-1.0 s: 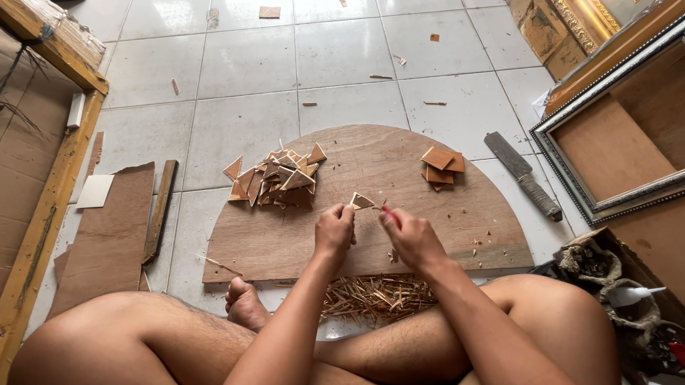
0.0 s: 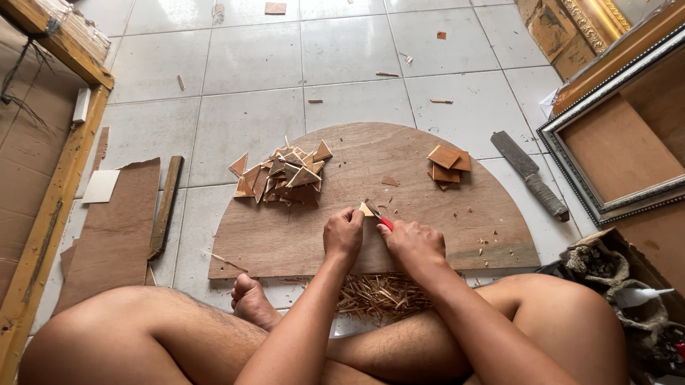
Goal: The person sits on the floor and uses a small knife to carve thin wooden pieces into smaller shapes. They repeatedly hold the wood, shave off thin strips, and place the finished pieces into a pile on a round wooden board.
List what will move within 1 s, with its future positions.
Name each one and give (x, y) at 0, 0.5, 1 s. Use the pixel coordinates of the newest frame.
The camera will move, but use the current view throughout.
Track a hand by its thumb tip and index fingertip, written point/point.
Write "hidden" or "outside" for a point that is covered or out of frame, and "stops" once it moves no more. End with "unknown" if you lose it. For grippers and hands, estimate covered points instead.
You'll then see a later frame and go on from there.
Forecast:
red utility knife: (383, 221) (389, 226) (463, 198)
thin triangular wood piece: (365, 210) (362, 205) (431, 183)
left hand: (361, 214)/(366, 225) (353, 212)/(358, 224) (397, 171)/(378, 161)
right hand: (381, 224)/(401, 240) (386, 227)/(399, 245) (442, 185)/(445, 195)

